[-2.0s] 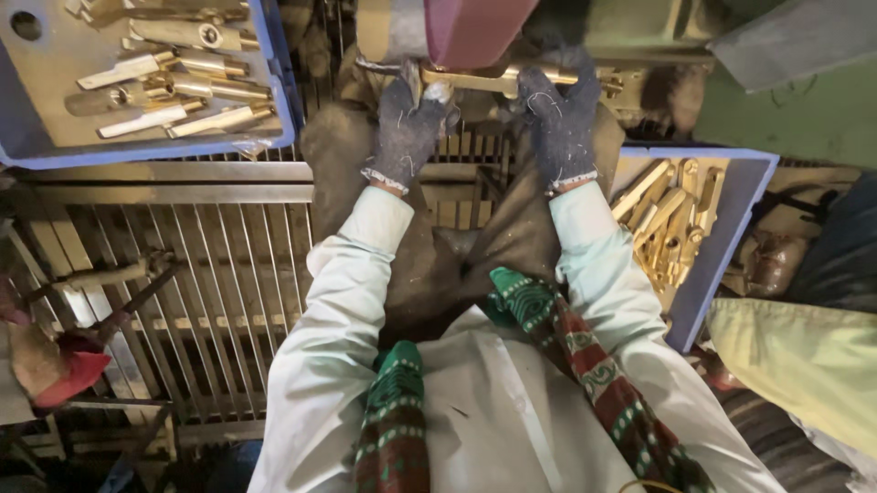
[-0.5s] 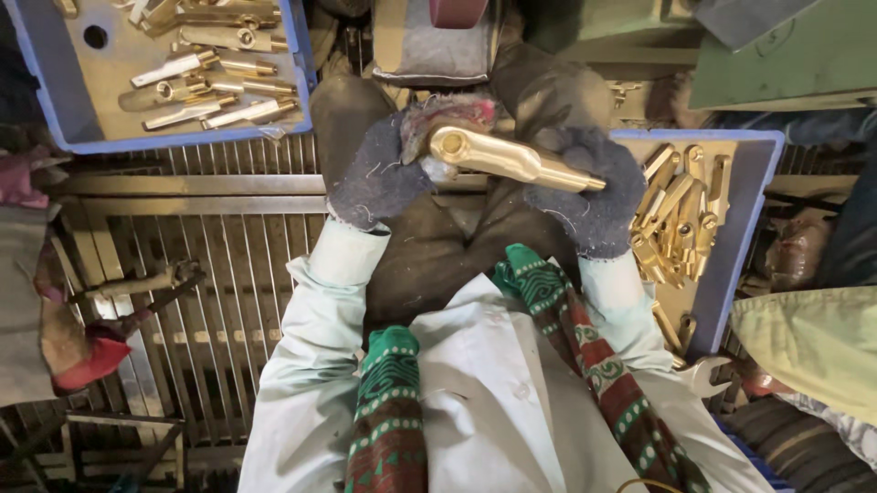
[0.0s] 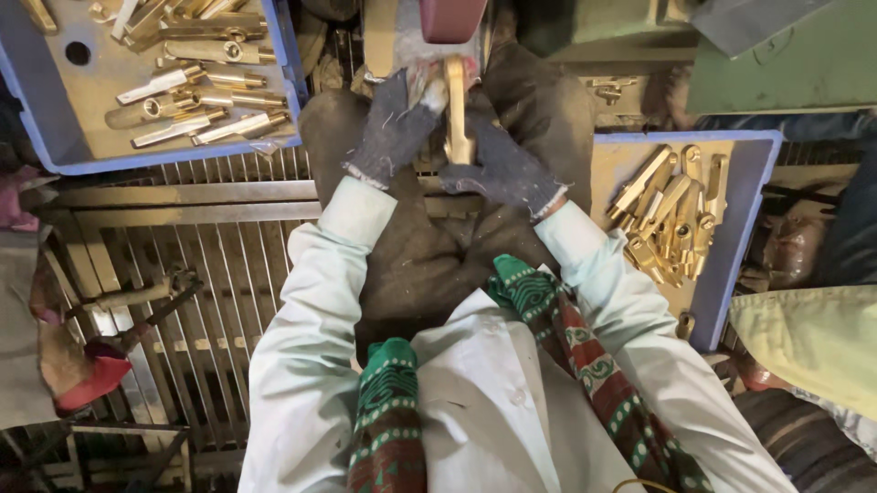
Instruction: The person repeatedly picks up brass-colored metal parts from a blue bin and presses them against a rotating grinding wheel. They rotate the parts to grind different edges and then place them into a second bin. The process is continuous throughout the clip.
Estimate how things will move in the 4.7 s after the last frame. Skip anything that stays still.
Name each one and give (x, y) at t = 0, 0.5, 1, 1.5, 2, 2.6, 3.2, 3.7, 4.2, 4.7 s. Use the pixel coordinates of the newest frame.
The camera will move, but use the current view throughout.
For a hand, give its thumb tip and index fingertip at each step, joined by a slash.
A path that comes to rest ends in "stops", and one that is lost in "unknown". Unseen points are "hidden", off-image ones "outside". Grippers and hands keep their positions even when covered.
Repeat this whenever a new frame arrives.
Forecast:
brass lever-shaped part: (456, 112) (456, 120) (460, 152) (462, 173) (466, 171) (459, 123) (457, 148) (199, 111) (190, 103) (190, 103)
worn reddish-gray rag pad: (438, 75) (429, 74) (429, 99) (441, 144) (445, 123) (434, 77) (430, 107) (214, 131) (293, 147) (349, 121)
left hand: (448, 86)/(456, 70) (439, 70)/(450, 71) (444, 118)/(452, 89) (468, 198)/(459, 133) (454, 158)/(470, 118) (445, 78)/(459, 74) (429, 120)/(438, 100) (185, 91)/(190, 69) (231, 117)/(246, 100) (322, 104)/(350, 87)
right hand: (444, 174)/(451, 139) (449, 133)/(442, 129) (462, 190)/(454, 166) (457, 230)/(468, 170) (448, 224)/(456, 184) (446, 153)/(443, 130) (452, 201)/(448, 157) (634, 211)/(649, 195) (608, 232)/(660, 225) (654, 199)/(651, 199)

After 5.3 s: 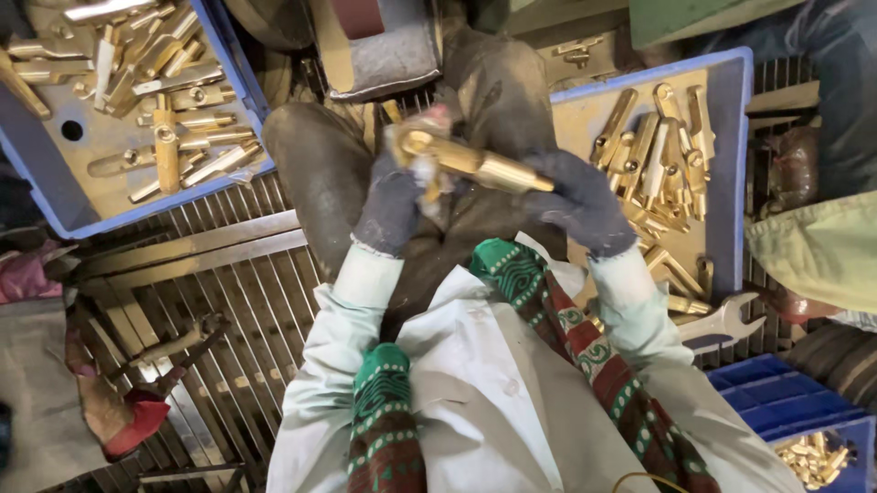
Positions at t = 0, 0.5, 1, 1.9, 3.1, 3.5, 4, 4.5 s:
brass lever-shaped part: (474, 162) (433, 94) (424, 50) (398, 99) (386, 50) (415, 108) (416, 46) (423, 48)
worn reddish-gray rag pad: (419, 144) (365, 102) (359, 72) (316, 92) (330, 28) (332, 107) (343, 72) (357, 69)
left hand: (422, 159)/(425, 121) (385, 121)/(380, 90) (381, 66)/(382, 71) (357, 118)/(346, 77) (352, 27)/(336, 26) (356, 122)/(349, 87) (367, 76)/(363, 56) (379, 58)/(379, 66)
right hand: (537, 200)/(532, 162) (465, 100)/(477, 69) (454, 37)/(466, 16) (437, 131)/(443, 85) (401, 81)/(409, 81) (444, 118)/(455, 72) (449, 43)/(468, 2) (450, 32)/(483, 10)

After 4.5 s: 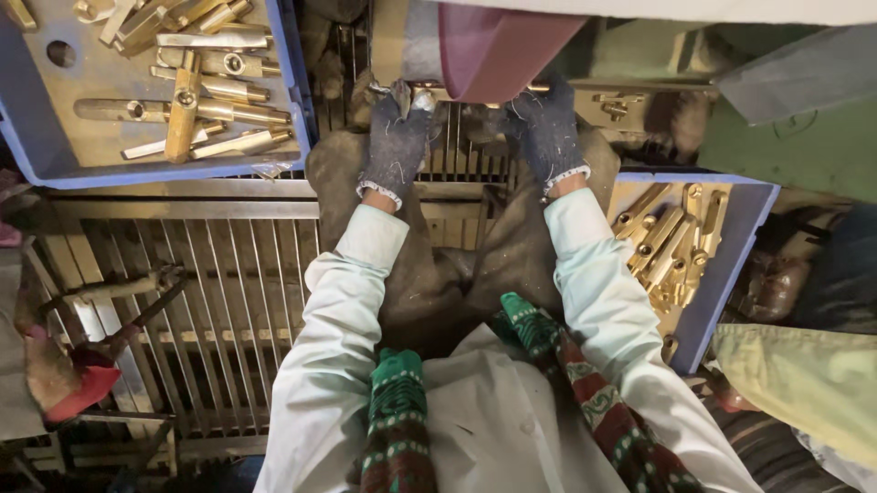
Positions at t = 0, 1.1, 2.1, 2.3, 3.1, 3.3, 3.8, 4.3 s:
brass lever-shaped part: (477, 93) (531, 210) (512, 109) (511, 112) (487, 111) (497, 107) (484, 96) (499, 236)
worn reddish-gray rag pad: (401, 97) (438, 183) (436, 105) (432, 113) (414, 112) (412, 114) (405, 101) (443, 203)
left hand: (429, 94)/(424, 97) (474, 226)/(474, 181) (459, 111)/(459, 106) (456, 120)/(455, 119) (440, 113)/(440, 113) (441, 121)/(433, 118) (435, 107)/(430, 95) (474, 250)/(463, 187)
right hand: (511, 90)/(543, 67) (556, 263)/(591, 199) (543, 119)/(565, 90) (546, 122)/(576, 90) (521, 120)/(547, 85) (532, 129)/(575, 80) (523, 111)/(544, 69) (496, 269)/(524, 218)

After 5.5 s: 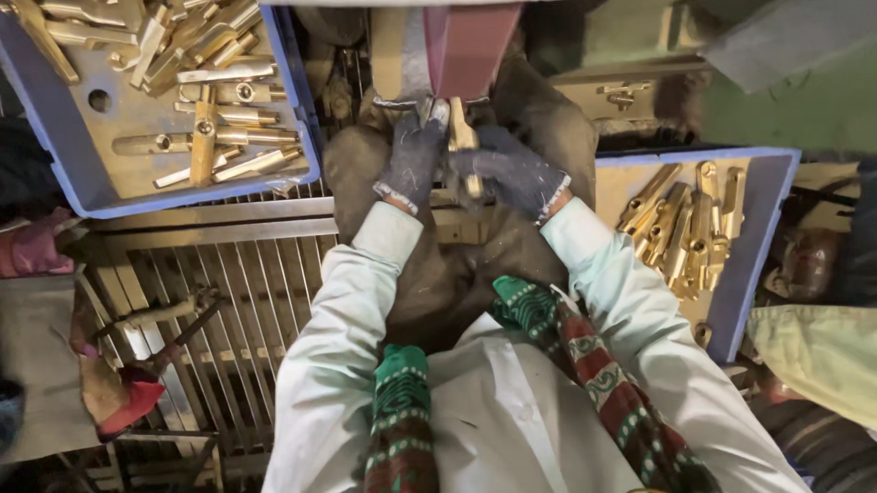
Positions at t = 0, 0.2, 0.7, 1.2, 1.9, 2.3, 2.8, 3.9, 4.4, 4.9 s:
brass lever-shaped part: (463, 142) (462, 175) (468, 196) (456, 149) (459, 211) (198, 138) (221, 138) stops
brass lever-shaped part: hidden hidden hidden hidden hidden hidden hidden (493, 220) (470, 127) (466, 94)
worn reddish-gray rag pad: (428, 110) (429, 153) (436, 168) (428, 108) (431, 181) (196, 175) (272, 194) (419, 204) (397, 135) (390, 108)
left hand: (446, 120)/(446, 105) (451, 192)/(448, 150) (458, 201)/(470, 157) (443, 109)/(458, 98) (411, 201)/(452, 165) (151, 167)/(138, 148) (256, 192)/(261, 166) (443, 230)/(422, 182) (425, 154)/(426, 120) (422, 109)/(415, 100)
right hand: (457, 159)/(444, 161) (462, 244)/(461, 186) (464, 262)/(461, 201) (444, 195)/(438, 168) (458, 282)/(445, 231) (636, 199)/(645, 191) (601, 244)/(599, 236) (521, 256)/(569, 175) (500, 135)/(513, 99) (495, 94)/(512, 63)

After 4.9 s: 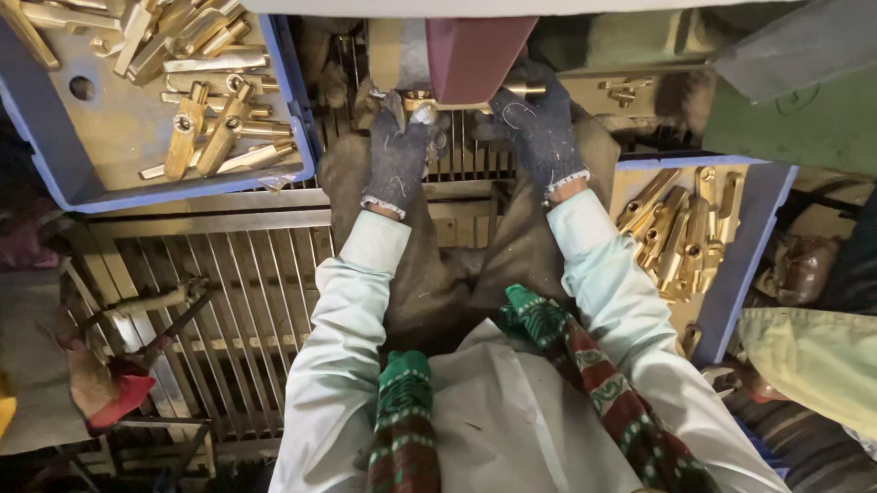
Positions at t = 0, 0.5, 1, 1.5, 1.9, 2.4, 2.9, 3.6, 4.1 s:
brass lever-shaped part: (473, 97) (470, 152) (428, 98) (428, 78) (427, 86) (468, 181) (476, 100) (471, 97) (484, 135)
worn reddish-gray rag pad: (396, 108) (395, 144) (357, 72) (378, 43) (366, 55) (376, 155) (387, 113) (395, 104) (397, 136)
left hand: (428, 111)/(421, 100) (433, 176)/(415, 128) (400, 83)/(379, 49) (400, 48)/(383, 39) (391, 66)/(356, 57) (394, 163)/(394, 132) (420, 118)/(415, 98) (421, 104)/(419, 100) (420, 152)/(417, 121)
right hand: (502, 99)/(520, 68) (494, 183)/(511, 133) (448, 149)/(457, 117) (449, 115)/(448, 127) (448, 123)/(449, 114) (495, 214)/(516, 159) (509, 110)/(525, 72) (496, 86)/(528, 60) (517, 157)/(536, 97)

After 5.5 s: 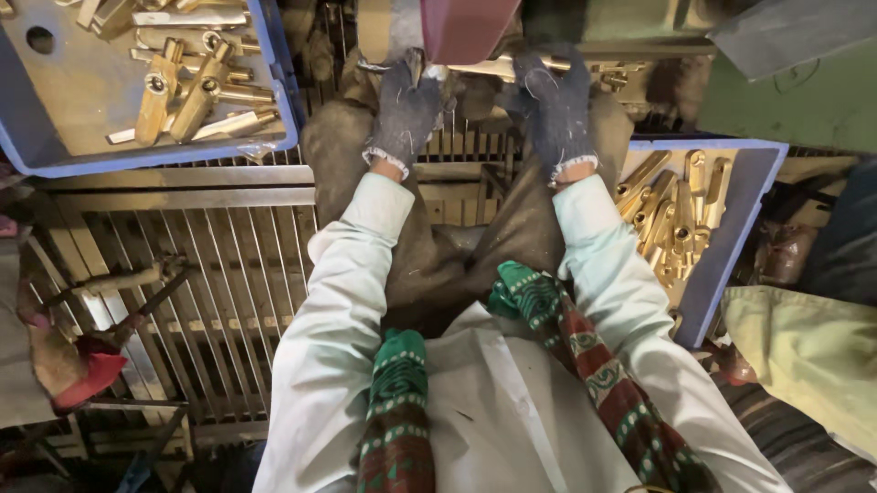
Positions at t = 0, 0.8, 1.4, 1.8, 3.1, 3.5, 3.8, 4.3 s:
brass lever-shaped part: (496, 66) (484, 73) (491, 123) (481, 198) (461, 140) (479, 242) (468, 180) (461, 126)
worn reddish-gray rag pad: (415, 66) (396, 84) (393, 111) (440, 168) (422, 105) (461, 220) (452, 141) (435, 93)
left hand: (433, 77)/(426, 78) (422, 90)/(420, 78) (420, 122)/(417, 99) (459, 208)/(451, 152) (438, 111)/(446, 104) (486, 269)/(499, 202) (458, 166)/(471, 127) (444, 92)/(458, 89)
right hand: (533, 77)/(560, 46) (517, 81)/(545, 46) (540, 134)/(560, 75) (472, 228)/(495, 171) (463, 193)/(452, 179) (473, 296)/(461, 239) (442, 241)/(448, 191) (445, 165)/(443, 165)

